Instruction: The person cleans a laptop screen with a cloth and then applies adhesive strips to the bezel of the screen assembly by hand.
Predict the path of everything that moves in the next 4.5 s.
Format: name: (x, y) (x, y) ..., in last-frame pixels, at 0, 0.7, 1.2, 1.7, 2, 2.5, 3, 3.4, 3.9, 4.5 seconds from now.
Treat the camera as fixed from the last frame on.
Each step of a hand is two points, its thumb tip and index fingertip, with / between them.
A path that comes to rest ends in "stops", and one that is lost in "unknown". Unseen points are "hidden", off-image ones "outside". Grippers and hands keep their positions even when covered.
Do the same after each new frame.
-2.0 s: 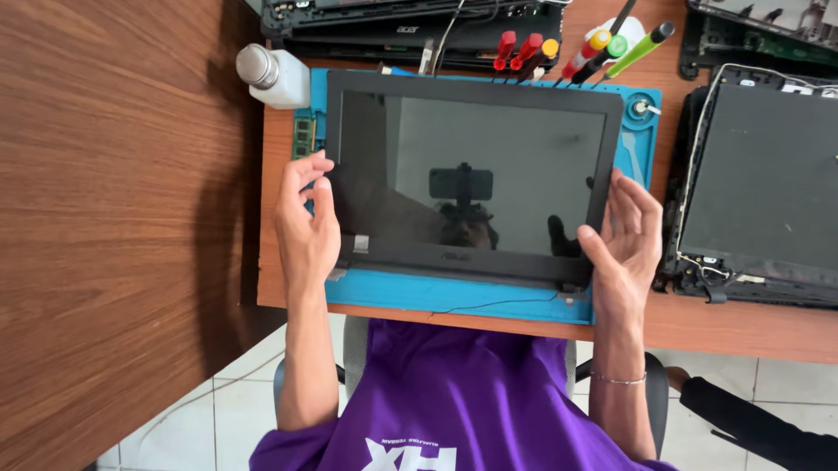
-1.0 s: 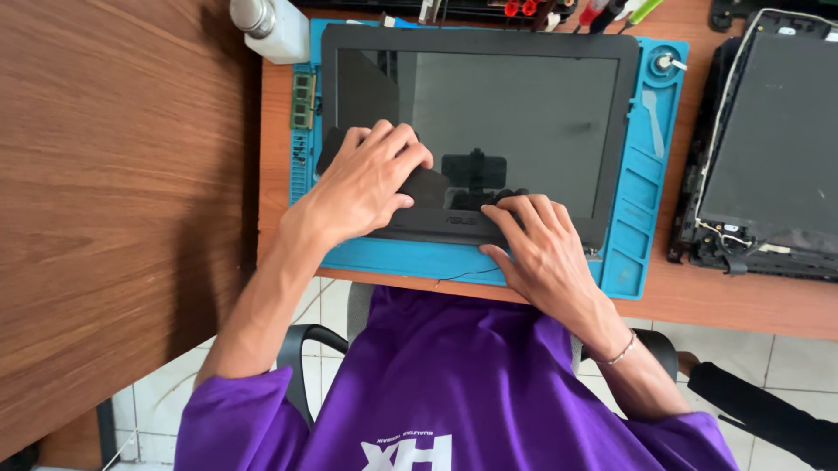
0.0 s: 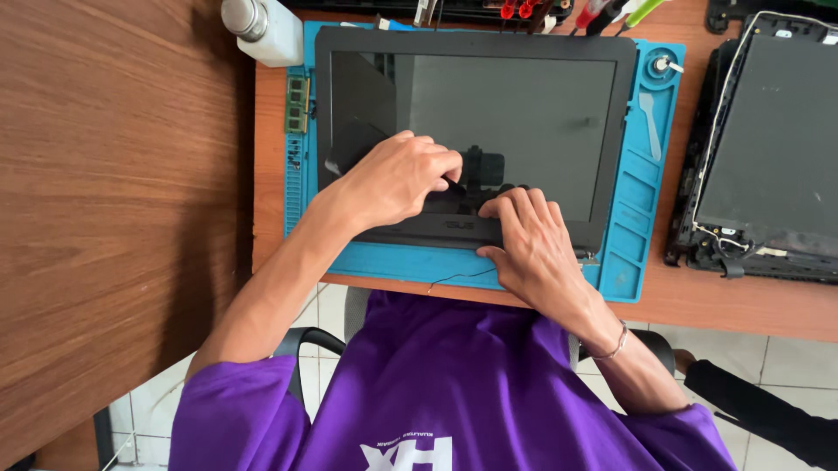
black cleaning cloth: (375, 154) (360, 146) (359, 150) (333, 149) (335, 149) (368, 150) (384, 138) (388, 137) (417, 139) (462, 141)
left hand: (442, 183)/(444, 179) (415, 176)/(428, 187) (428, 184)/(433, 187) (402, 178)/(405, 185) (407, 179)/(408, 186) (437, 184)/(437, 191) (451, 180)/(451, 183) (459, 185)/(457, 180) (484, 189)/(479, 190) (527, 198)/(525, 197)
right hand: (484, 250)/(486, 212) (483, 248)/(485, 209) (482, 251)/(484, 209) (483, 250)/(485, 210) (484, 250)/(485, 210) (482, 250)/(485, 209) (505, 253)/(506, 208) (589, 265)/(583, 215) (570, 262)/(575, 215) (568, 262)/(579, 220)

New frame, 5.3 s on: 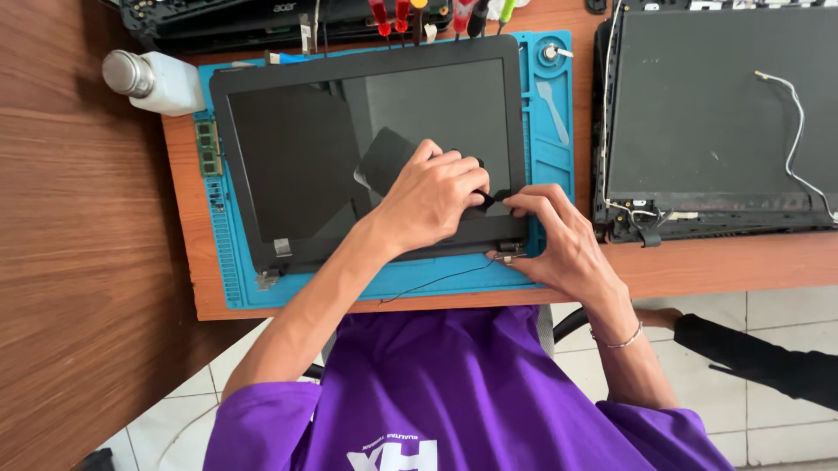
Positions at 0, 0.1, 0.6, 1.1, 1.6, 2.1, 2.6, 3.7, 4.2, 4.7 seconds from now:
black cleaning cloth: (402, 167) (400, 168) (361, 174) (312, 184) (309, 192) (300, 181) (291, 186) (307, 187) (361, 179) (346, 200)
left hand: (481, 199)/(474, 197) (480, 197)/(475, 197) (440, 201)/(433, 201) (393, 205)/(388, 205) (386, 200)/(384, 202) (369, 203)/(372, 204) (370, 205)/(368, 207) (384, 183)/(381, 181) (367, 153)/(368, 140) (436, 209)/(432, 193)
right hand: (492, 256)/(510, 201) (493, 254)/(509, 202) (490, 252)/(495, 215) (483, 259)/(487, 212) (426, 256)/(421, 215) (431, 255)/(426, 217) (432, 254)/(429, 221) (436, 256)/(425, 215) (519, 264)/(513, 219) (528, 256)/(526, 234)

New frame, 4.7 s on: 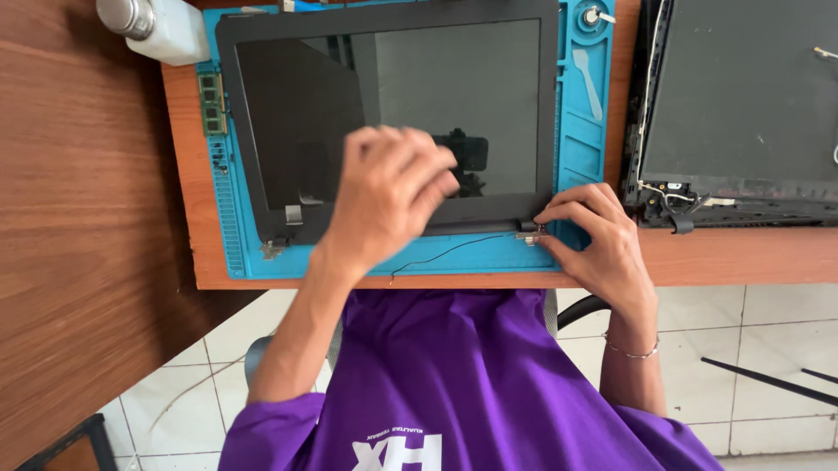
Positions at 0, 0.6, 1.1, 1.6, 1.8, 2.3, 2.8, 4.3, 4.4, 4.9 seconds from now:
black cleaning cloth: (354, 170) (380, 174) (380, 174) (380, 174) (380, 174) (380, 174) (380, 174) (403, 169) (405, 165) (404, 158)
left hand: (450, 183)/(448, 166) (501, 224)/(529, 222) (519, 223)/(535, 218) (507, 222)/(530, 220) (508, 218)/(528, 219) (518, 223)/(530, 219) (510, 226)/(531, 217) (419, 183)/(415, 138) (427, 192)/(414, 132) (429, 197)/(414, 132)
right hand: (541, 239)/(542, 216) (543, 235)/(548, 219) (538, 237)/(548, 221) (545, 236)/(548, 221) (544, 233)/(549, 222) (540, 237)/(550, 225) (539, 239)/(547, 223) (548, 194)/(537, 174) (540, 198)/(535, 178) (544, 162)/(559, 118)

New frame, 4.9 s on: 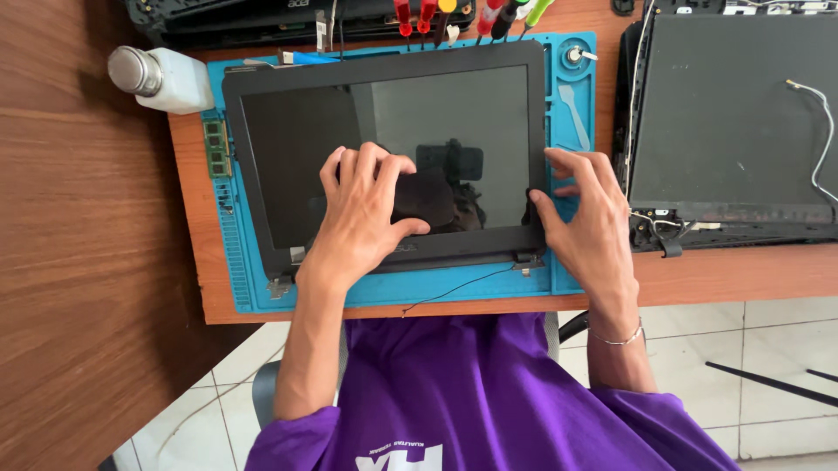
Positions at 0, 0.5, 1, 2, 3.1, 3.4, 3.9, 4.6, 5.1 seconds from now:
black cleaning cloth: (401, 194) (435, 189) (470, 212) (487, 236) (490, 232) (476, 211) (461, 191) (487, 191) (488, 189)
left hand: (427, 229)/(408, 170) (457, 169)/(443, 157) (488, 185)/(473, 176) (513, 202)/(491, 193) (514, 186)/(495, 183) (515, 167)/(498, 168) (517, 158)/(502, 160) (513, 126)/(496, 136) (510, 127)/(498, 133)
right hand: (535, 193)/(546, 153) (550, 195)/(549, 156) (553, 194)/(551, 164) (550, 193)/(549, 164) (557, 190)/(569, 150) (532, 199)/(565, 150) (524, 202)/(570, 145) (525, 198)/(546, 166) (522, 192)/(547, 165)

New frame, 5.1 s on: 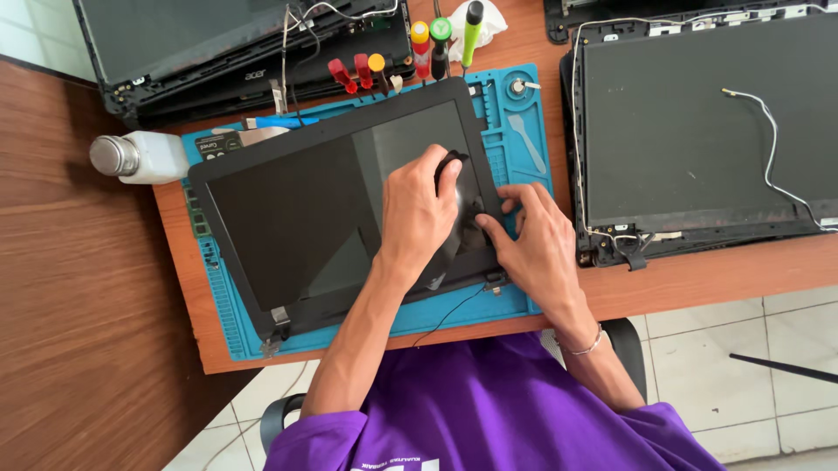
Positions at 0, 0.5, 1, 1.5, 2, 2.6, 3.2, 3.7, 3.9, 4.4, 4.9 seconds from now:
black cleaning cloth: (444, 222) (439, 209) (436, 180) (435, 169) (437, 159) (447, 167) (444, 188) (446, 206) (447, 210) (443, 216) (442, 204)
left hand: (456, 162)/(446, 168) (453, 145)/(443, 152) (444, 117)/(434, 126) (446, 112)/(437, 113) (431, 94)/(422, 101) (433, 98)/(424, 104) (444, 118)/(432, 126) (449, 136)/(439, 143) (451, 140)/(442, 146) (454, 144)/(441, 154) (447, 132)/(438, 137)

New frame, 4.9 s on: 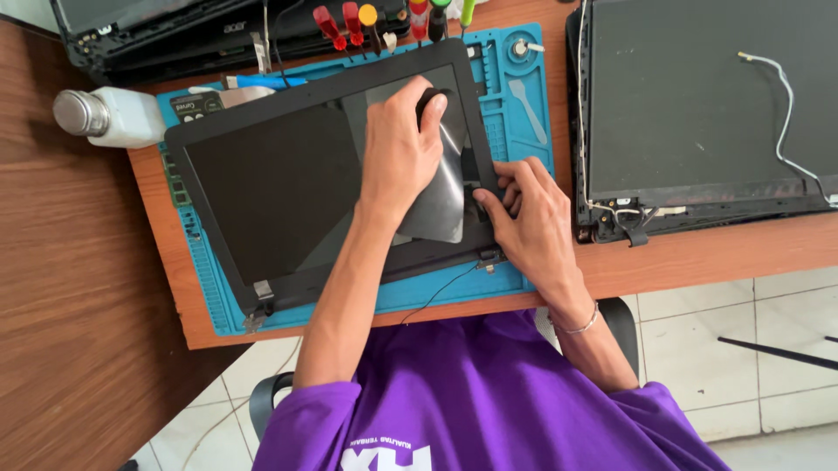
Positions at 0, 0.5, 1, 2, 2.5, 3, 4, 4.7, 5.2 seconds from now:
black cleaning cloth: (435, 177) (438, 150) (436, 167) (439, 185) (448, 200) (445, 220) (425, 204) (406, 185) (399, 148)
left hand: (441, 97)/(431, 103) (430, 66)/(421, 78) (441, 87)/(428, 96) (450, 108)/(437, 114) (453, 124)/(444, 131) (458, 145)/(447, 152) (452, 130)/(436, 137) (448, 115)/(433, 117) (440, 83)/(426, 88)
right hand: (476, 196)/(494, 167) (478, 196)/(495, 168) (478, 195)/(496, 167) (480, 196)/(494, 164) (483, 196)/(494, 164) (497, 189)/(495, 163) (496, 188)/(496, 166) (462, 165)/(478, 116) (463, 165)/(478, 121)

